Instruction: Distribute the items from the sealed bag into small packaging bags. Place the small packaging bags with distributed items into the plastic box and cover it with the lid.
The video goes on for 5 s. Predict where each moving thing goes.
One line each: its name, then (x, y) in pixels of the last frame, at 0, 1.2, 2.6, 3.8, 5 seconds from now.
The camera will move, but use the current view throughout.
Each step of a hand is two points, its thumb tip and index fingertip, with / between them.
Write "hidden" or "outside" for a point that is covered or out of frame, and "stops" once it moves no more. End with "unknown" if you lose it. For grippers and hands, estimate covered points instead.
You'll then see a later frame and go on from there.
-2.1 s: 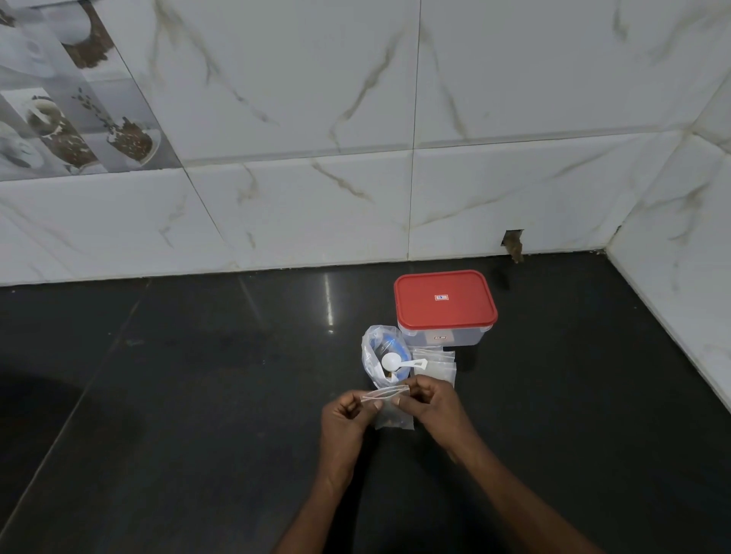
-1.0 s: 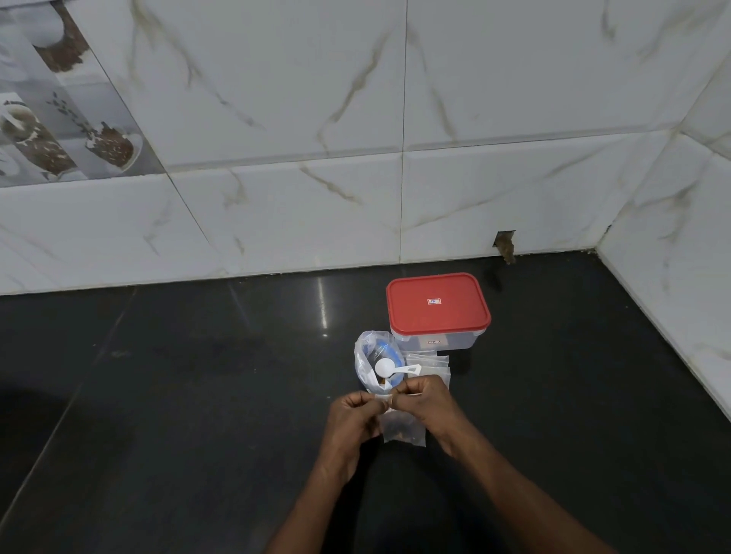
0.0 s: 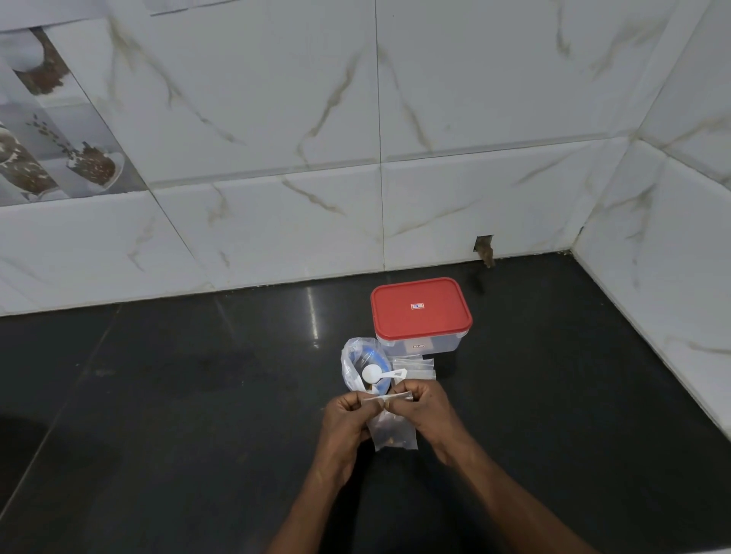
small clear zip bag: (391, 424) (393, 426) (403, 429) (402, 411) (402, 411)
white plastic measuring spoon: (382, 374) (382, 374) (382, 374) (382, 374) (455, 378)
left hand: (379, 405)/(385, 409) (382, 409)/(384, 411) (394, 410)/(394, 408) (354, 356)/(344, 369) (349, 355)/(331, 354)
right hand: (385, 403)/(383, 401) (392, 402)/(388, 402) (402, 408)/(401, 412) (431, 406)/(440, 388) (459, 404)/(466, 402)

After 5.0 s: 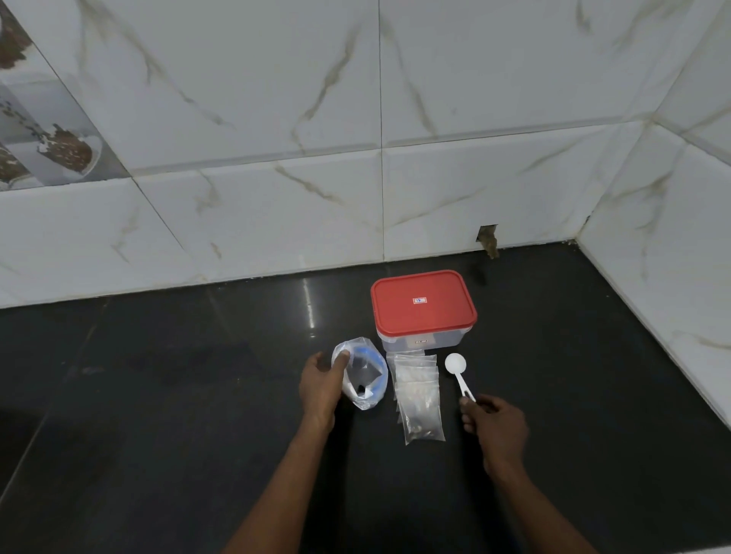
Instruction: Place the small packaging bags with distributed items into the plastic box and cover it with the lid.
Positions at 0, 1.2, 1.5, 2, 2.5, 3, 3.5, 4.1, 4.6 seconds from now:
clear slider bag with blue zipper: (361, 372) (339, 380) (342, 385) (338, 386) (329, 393) (340, 387) (333, 382) (347, 385) (340, 338)
left hand: (349, 353)/(331, 350) (316, 369)/(323, 378) (333, 395)/(327, 387) (331, 390)/(322, 388) (300, 390)/(303, 387) (316, 385)/(318, 384) (317, 394)/(316, 375) (329, 362)/(329, 368) (301, 343)/(307, 347)
right hand: (464, 402)/(470, 400) (359, 384)/(366, 382) (360, 380)/(364, 378) (364, 378)/(368, 376) (348, 382)/(353, 377) (363, 375)/(362, 367) (357, 389)/(353, 371) (378, 369)/(375, 362) (362, 330)/(378, 318)

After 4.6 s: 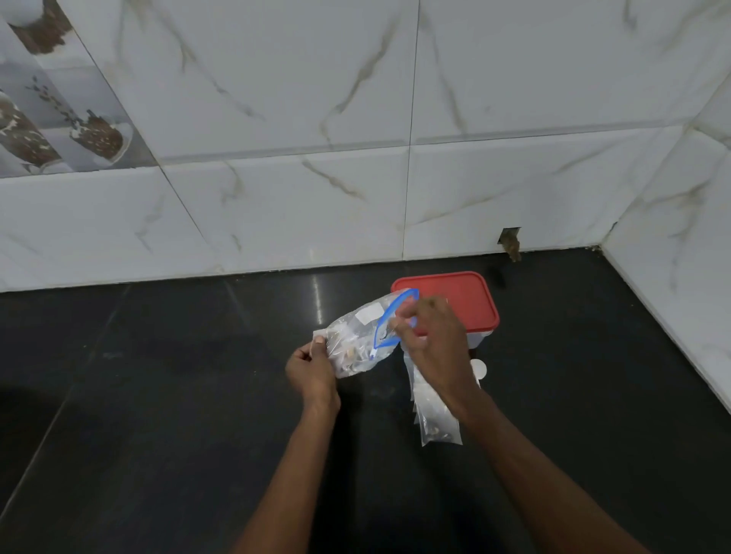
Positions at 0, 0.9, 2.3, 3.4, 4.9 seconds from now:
clear slider bag with blue zipper: (363, 336) (371, 331) (359, 320) (366, 332) (399, 329)
left hand: (321, 338)/(327, 342) (334, 356)/(337, 353) (336, 360)/(336, 352) (330, 370)/(322, 348) (354, 358)/(352, 344)
right hand: (385, 328)/(401, 317) (429, 325)/(427, 298) (424, 324)/(418, 320) (421, 315)/(412, 325) (452, 312)/(460, 295)

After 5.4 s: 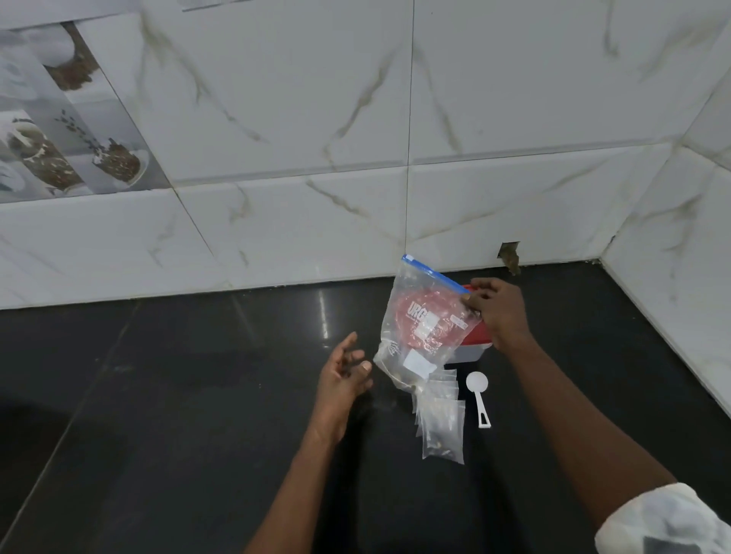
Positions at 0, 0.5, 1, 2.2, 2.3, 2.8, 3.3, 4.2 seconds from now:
clear slider bag with blue zipper: (425, 323) (426, 333) (424, 328) (420, 348) (419, 351) (429, 363) (419, 367) (405, 356)
left hand: (367, 370)/(356, 340) (384, 384)/(385, 371) (383, 384)/(370, 388) (366, 384)/(374, 380) (360, 386)/(369, 382) (373, 395)/(379, 386) (379, 387)/(381, 389) (387, 398)/(356, 357)
right hand: (461, 298)/(470, 285) (459, 296)/(462, 283) (457, 291)/(466, 279) (455, 369)/(451, 371) (454, 376)/(451, 373) (457, 348)/(450, 347) (446, 345)/(442, 345) (456, 402)/(458, 372)

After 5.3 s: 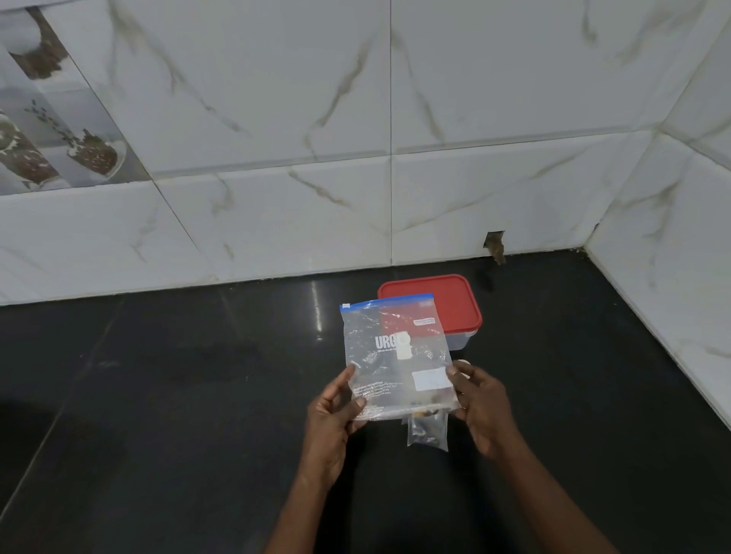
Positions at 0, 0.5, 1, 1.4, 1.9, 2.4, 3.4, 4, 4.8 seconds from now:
clear slider bag with blue zipper: (399, 358) (404, 350) (396, 342) (395, 348) (406, 349) (404, 353) (389, 352) (384, 343) (385, 357)
left hand: (364, 404)/(359, 371) (345, 387)/(351, 377) (420, 421)/(413, 411) (341, 371)/(348, 372) (362, 389)/(363, 363) (368, 397)/(344, 345) (363, 406)/(365, 375) (423, 403)/(421, 398) (354, 350)/(358, 352)
right hand: (447, 371)/(445, 366) (435, 349)/(433, 350) (428, 344)/(425, 342) (427, 343)/(422, 342) (438, 342)/(434, 339) (438, 342)/(432, 339) (439, 356)/(432, 368) (424, 355)/(423, 360) (416, 335)/(410, 330)

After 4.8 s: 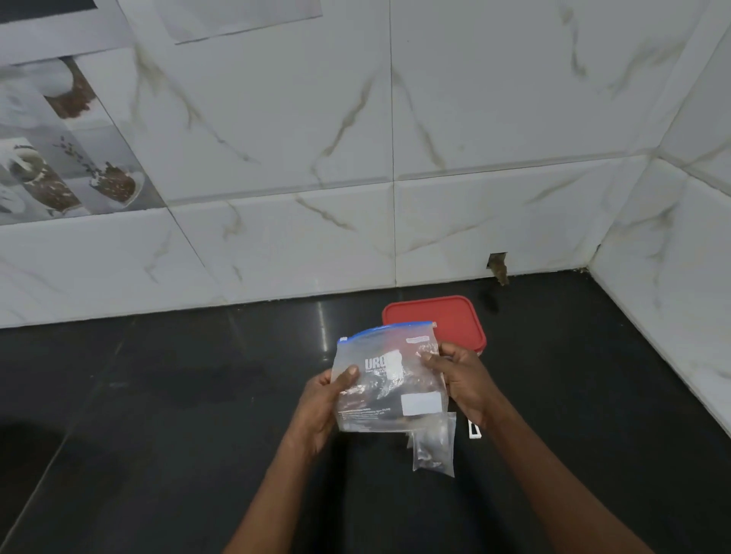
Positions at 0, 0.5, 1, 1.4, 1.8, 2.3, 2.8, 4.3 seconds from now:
clear slider bag with blue zipper: (389, 378) (369, 378) (360, 376) (355, 387) (352, 390) (344, 394) (349, 379) (346, 378)
left hand: (358, 371)/(362, 374) (326, 367)/(325, 357) (312, 354)/(312, 347) (320, 360)/(320, 351) (314, 356)/(312, 356) (298, 364)/(299, 366) (320, 380)/(312, 347) (303, 378)/(304, 354)
right hand: (420, 357)/(414, 351) (408, 355)/(404, 348) (402, 340)/(404, 329) (318, 338)/(314, 328) (313, 347)/(310, 346) (377, 337)/(368, 325) (396, 327)/(395, 326) (389, 364)/(384, 347)

